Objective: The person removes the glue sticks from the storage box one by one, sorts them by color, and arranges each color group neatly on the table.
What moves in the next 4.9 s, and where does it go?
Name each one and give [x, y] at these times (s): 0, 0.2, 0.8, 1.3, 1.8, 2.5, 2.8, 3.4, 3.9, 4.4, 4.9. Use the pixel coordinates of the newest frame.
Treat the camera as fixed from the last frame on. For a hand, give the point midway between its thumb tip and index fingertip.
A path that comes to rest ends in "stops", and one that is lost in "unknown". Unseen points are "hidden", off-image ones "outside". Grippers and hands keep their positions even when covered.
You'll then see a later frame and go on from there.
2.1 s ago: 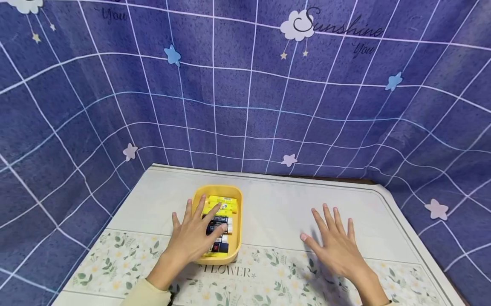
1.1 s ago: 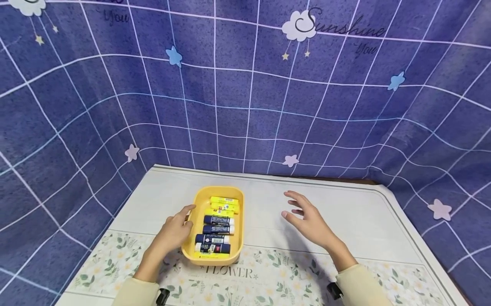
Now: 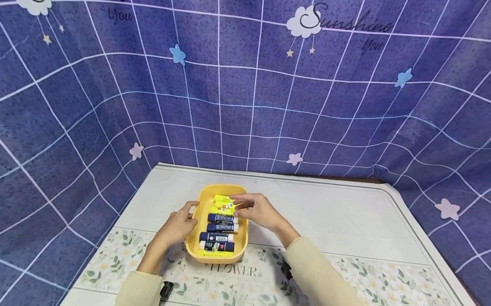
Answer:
blue glue stick: [222, 228] [222, 228] [222, 228] [214, 227] [215, 226] [233, 195] [256, 185] [269, 196] [268, 200] stops
right hand: [227, 206] [220, 212] [212, 218] [209, 223] [210, 227] [227, 190] [252, 180] [266, 191] [265, 194] [267, 192] [253, 177]

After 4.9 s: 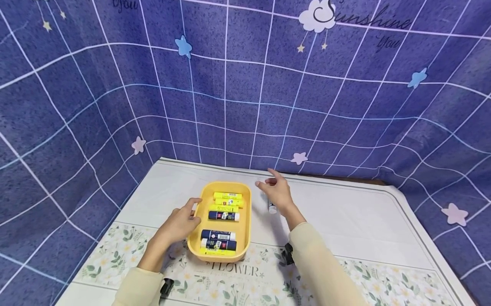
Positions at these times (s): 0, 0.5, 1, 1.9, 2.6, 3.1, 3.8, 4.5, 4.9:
blue glue stick: [218, 235] [218, 235] [218, 235] [213, 234] [220, 223] [249, 188] [295, 192] [296, 197] [292, 199]
right hand: [257, 176] [233, 187] [215, 217] [206, 234] [207, 218] [240, 181] [289, 184] [290, 191] [286, 192]

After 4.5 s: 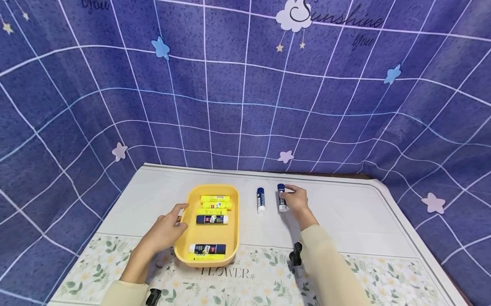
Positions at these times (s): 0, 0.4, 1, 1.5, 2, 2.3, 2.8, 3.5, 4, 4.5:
blue glue stick with red logo: [208, 249] [208, 249] [208, 249] [208, 249] [208, 249] [208, 249] [208, 249] [207, 249] [207, 248] [212, 227]
right hand: [277, 191] [274, 192] [274, 193] [268, 176] [230, 188] [213, 208] [198, 235] [196, 248] [194, 248] [200, 225]

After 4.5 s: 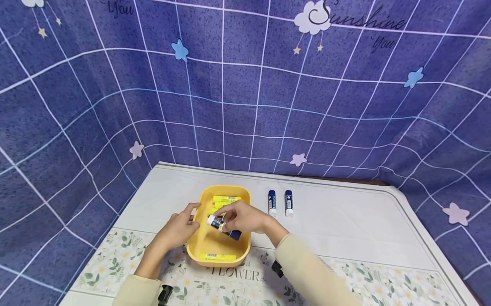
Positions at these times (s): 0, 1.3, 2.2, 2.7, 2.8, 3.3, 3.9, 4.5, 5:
blue glue stick with red logo: [224, 227] [300, 189] [307, 204] stops
right hand: [213, 224] [295, 183] [303, 199] [302, 199] [302, 199] [308, 189] [278, 178] [231, 196] [214, 222]

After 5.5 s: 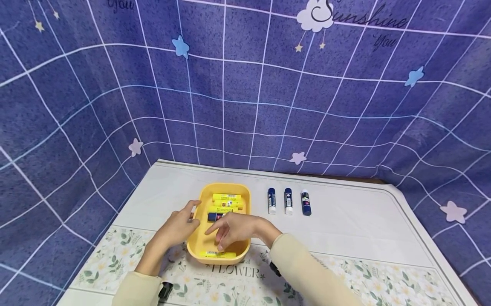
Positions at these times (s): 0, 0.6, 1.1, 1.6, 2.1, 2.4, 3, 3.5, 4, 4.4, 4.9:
yellow glue stick: [218, 254] [215, 254] [215, 253] [227, 226] [260, 202] [273, 212] [272, 236] stops
right hand: [208, 243] [209, 252] [209, 250] [219, 223] [255, 197] [268, 206] [268, 231] [266, 233] [266, 233] [271, 225] [248, 193]

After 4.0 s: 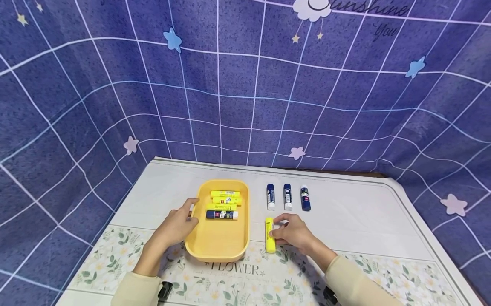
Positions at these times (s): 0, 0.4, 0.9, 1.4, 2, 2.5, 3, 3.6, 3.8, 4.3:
yellow glue stick: [222, 207] [222, 207] [222, 207] [222, 207] [218, 206] [217, 211] [217, 205] [242, 190] [250, 190] [270, 195]
blue glue stick with red logo: [222, 214] [222, 214] [222, 214] [222, 214] [222, 214] [218, 224] [213, 235] stops
right hand: [265, 230] [270, 222] [245, 190] [223, 193] [214, 202] [210, 210] [210, 204] [237, 187] [244, 187] [267, 193]

